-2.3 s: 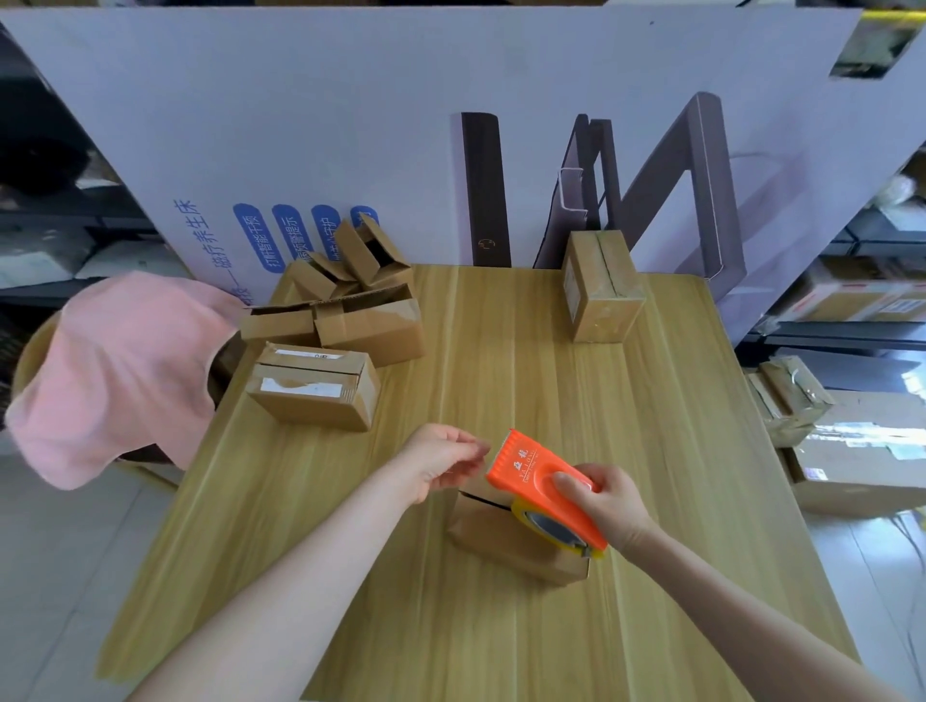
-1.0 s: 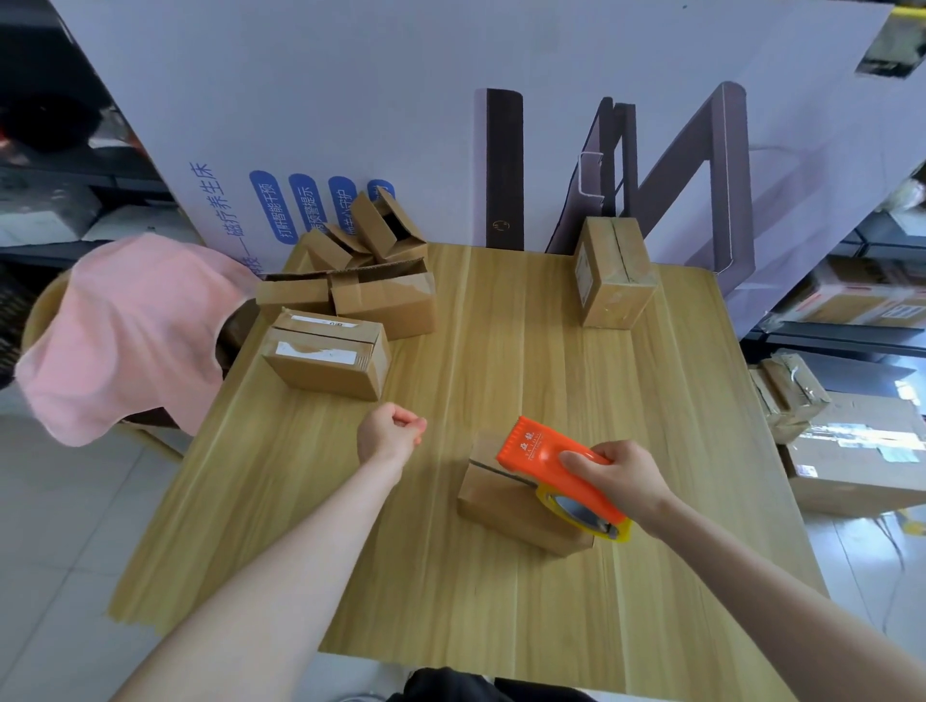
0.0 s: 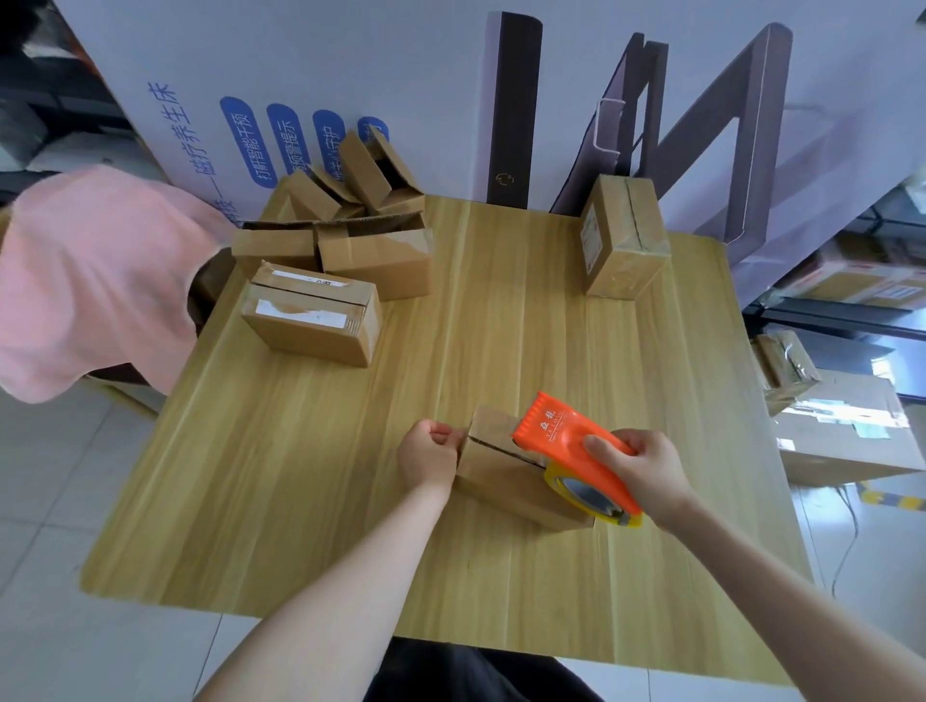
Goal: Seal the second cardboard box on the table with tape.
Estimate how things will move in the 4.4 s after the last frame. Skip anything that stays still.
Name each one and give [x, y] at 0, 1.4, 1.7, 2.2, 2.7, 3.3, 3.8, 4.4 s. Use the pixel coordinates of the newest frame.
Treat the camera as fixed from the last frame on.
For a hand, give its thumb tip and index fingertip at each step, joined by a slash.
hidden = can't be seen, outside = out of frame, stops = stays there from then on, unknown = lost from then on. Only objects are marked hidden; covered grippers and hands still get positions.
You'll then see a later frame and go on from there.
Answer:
orange tape dispenser: [577, 457] [611, 482] [657, 507] [656, 524] [687, 545] [668, 520] [675, 514] [659, 486]
plain narrow cardboard box: [522, 472] [545, 482] [546, 478] [532, 475] [538, 474] [537, 473] [538, 473] [488, 484]
left hand: [458, 431]/[449, 434] [508, 404]/[506, 412] [511, 404]/[503, 412] [580, 438]/[568, 443] [592, 444]/[571, 458] [594, 444]/[572, 457] [610, 453]/[580, 462] [512, 419]/[482, 405]
right hand: [583, 438]/[595, 465] [606, 460]/[628, 487] [656, 493]/[677, 514] [655, 507]/[673, 527] [692, 535]/[706, 556] [665, 489]/[695, 509] [657, 474]/[676, 482] [672, 482]/[669, 503]

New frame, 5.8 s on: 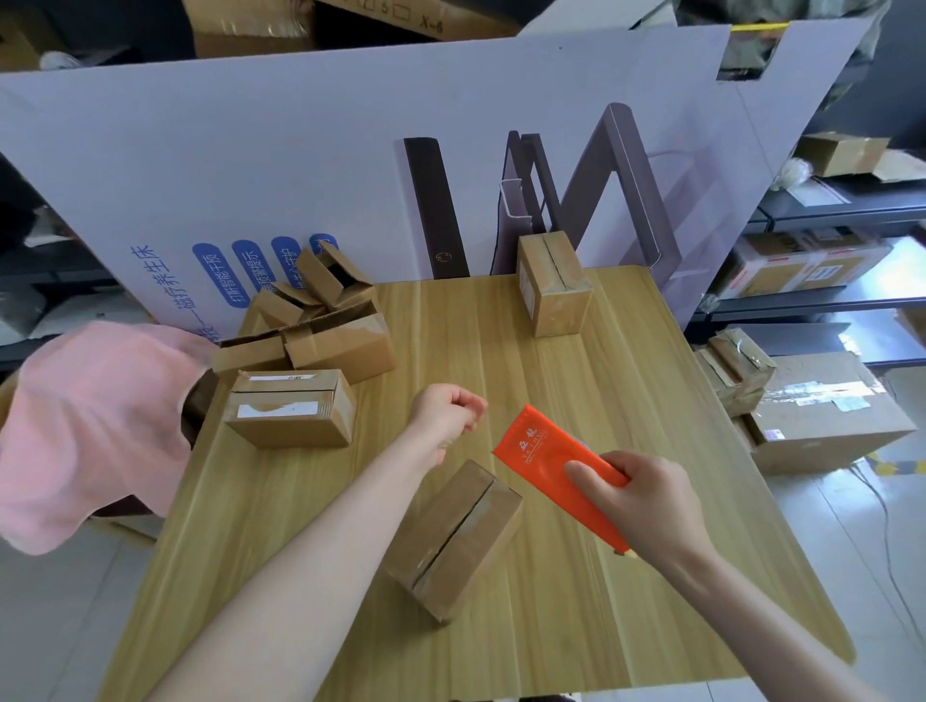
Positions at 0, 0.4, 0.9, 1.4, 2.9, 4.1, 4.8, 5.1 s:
orange tape dispenser: [561, 475] [610, 529] [586, 531] [574, 512] [560, 478] stops
plain narrow cardboard box: [454, 540] [454, 540] [454, 540] [464, 540] [523, 525] [522, 530] [513, 524] [514, 525]
left hand: [469, 418]/[484, 413] [454, 435]/[457, 435] [462, 455]/[463, 457] [458, 447]/[448, 436] [479, 479]/[483, 462] [488, 489]/[512, 451] [452, 495]/[460, 478] [442, 477]/[459, 475]
right hand: [570, 464]/[590, 488] [615, 514]/[639, 547] [584, 508]/[613, 539] [575, 490]/[603, 514] [577, 448]/[573, 492] [573, 442]/[570, 487] [576, 448]/[573, 493] [572, 452]/[570, 494]

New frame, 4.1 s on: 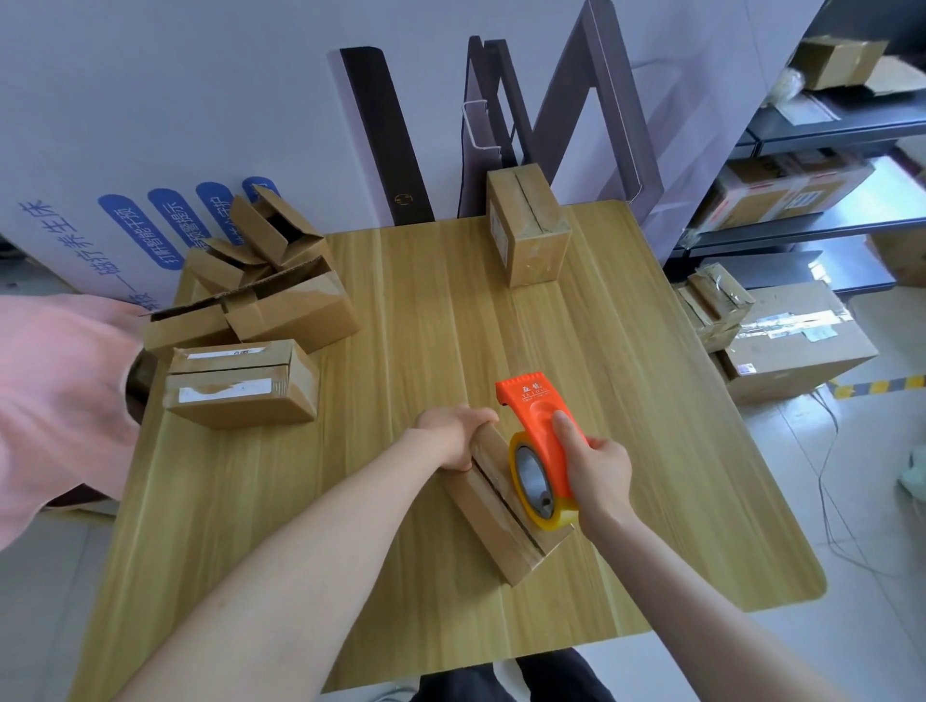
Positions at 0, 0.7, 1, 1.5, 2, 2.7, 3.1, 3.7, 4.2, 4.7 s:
orange tape dispenser: [541, 449] [545, 450] [541, 453] [541, 453] [542, 443] [589, 447] [530, 447] [504, 437] [503, 436] [490, 437]
plain narrow cardboard box: [505, 502] [495, 497] [497, 498] [500, 497] [501, 501] [449, 480] [421, 504] stops
left hand: [468, 460]/[491, 417] [429, 470]/[436, 452] [418, 452]/[436, 447] [435, 451]/[432, 455] [446, 463]/[428, 475] [459, 444]/[423, 440] [455, 363]/[473, 387] [425, 360]/[438, 385] [457, 388]/[447, 391] [438, 380]/[427, 385]
right hand: [557, 410]/[554, 456] [561, 417]/[558, 462] [556, 422]/[555, 464] [556, 420]/[555, 464] [560, 414]/[558, 462] [610, 428]/[610, 472] [539, 437]/[549, 462] [515, 436]/[527, 454] [512, 431]/[528, 453] [500, 433]/[515, 456]

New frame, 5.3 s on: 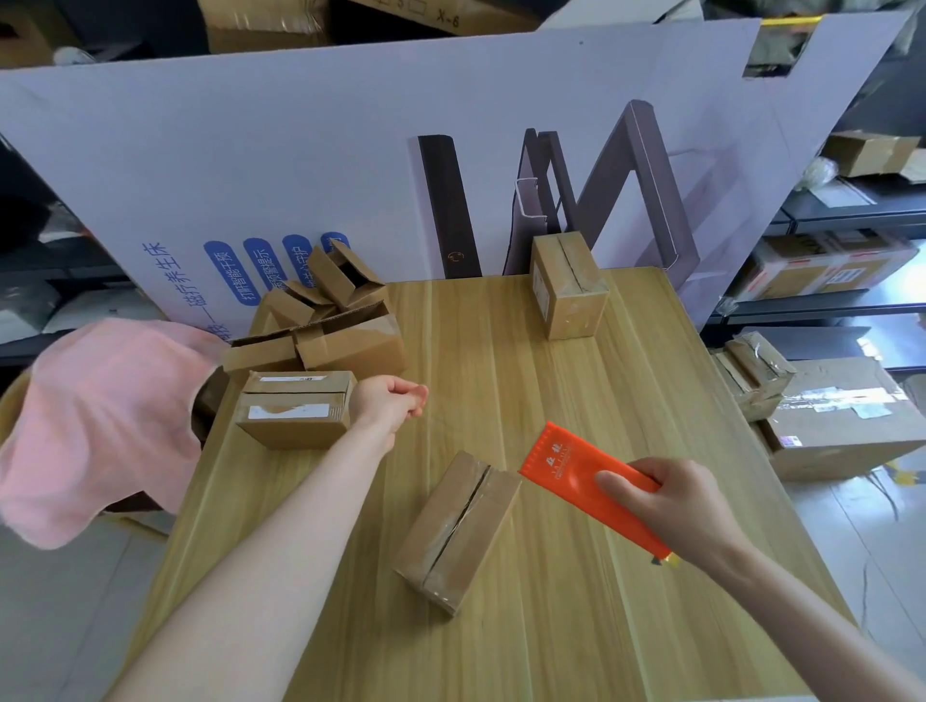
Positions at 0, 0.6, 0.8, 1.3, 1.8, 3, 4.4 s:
orange tape dispenser: [593, 486] [583, 504] [566, 502] [556, 489] stops
plain narrow cardboard box: [457, 531] [457, 531] [458, 526] [462, 529] [473, 527] [519, 535] [508, 536]
left hand: [426, 394]/[421, 395] [443, 452]/[442, 444] [435, 460]/[454, 453] [455, 457]/[452, 476] [449, 462]/[454, 479] [494, 474]/[494, 457] [469, 500]/[443, 494]
right hand: [601, 479]/[616, 501] [577, 486]/[605, 508] [564, 483]/[592, 506] [554, 469]/[587, 490] [545, 468]/[569, 489] [577, 451]/[573, 494] [566, 462]/[563, 502]

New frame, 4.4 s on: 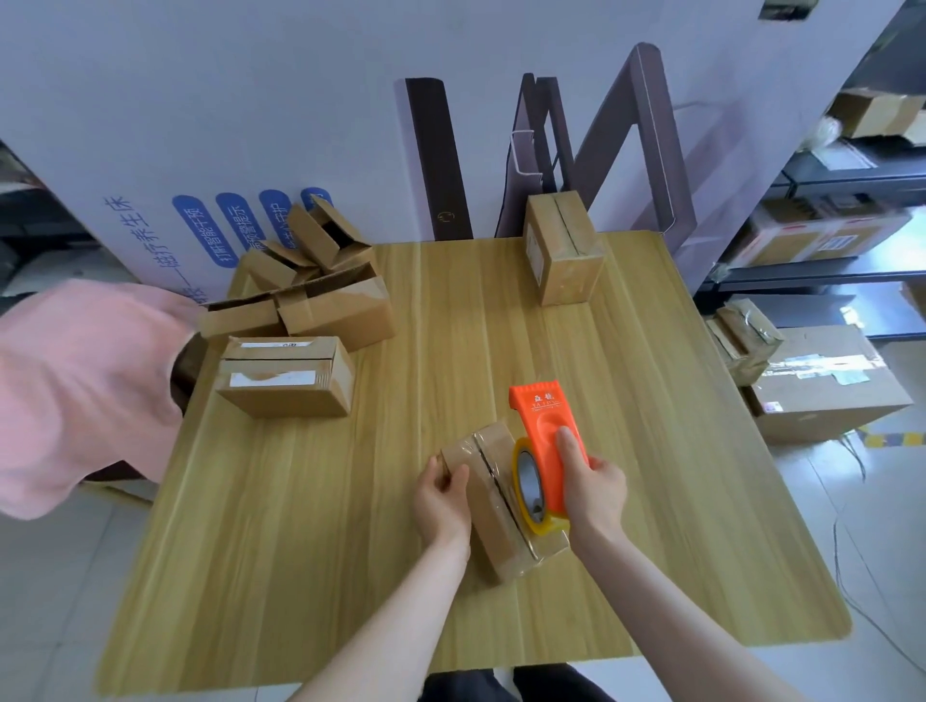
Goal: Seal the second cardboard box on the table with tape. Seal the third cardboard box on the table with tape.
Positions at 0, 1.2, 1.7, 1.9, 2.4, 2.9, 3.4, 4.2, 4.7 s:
orange tape dispenser: [547, 454] [539, 456] [558, 454] [586, 460] [600, 454] [601, 315] [603, 317] [414, 367] [454, 396]
plain narrow cardboard box: [502, 502] [502, 502] [502, 498] [492, 464] [492, 397] [510, 263] [522, 240] [514, 246] [514, 246]
cardboard box with white labels: [285, 376] [285, 376] [285, 376] [285, 376] [285, 376] [285, 376] [285, 376] [291, 375] [337, 409]
left hand: [462, 467]/[435, 461] [446, 460]/[439, 432] [498, 498]/[479, 464] [488, 460]/[465, 419] [493, 431]/[473, 425] [501, 280]/[478, 281] [513, 245]/[485, 251] [270, 341]/[268, 319] [308, 382]/[296, 366]
right hand: [563, 429]/[559, 468] [555, 428]/[546, 467] [581, 430]/[567, 469] [609, 440]/[589, 477] [623, 435]/[603, 469] [619, 297]/[608, 326] [617, 296]/[610, 326] [427, 344]/[426, 380] [469, 373]/[468, 412]

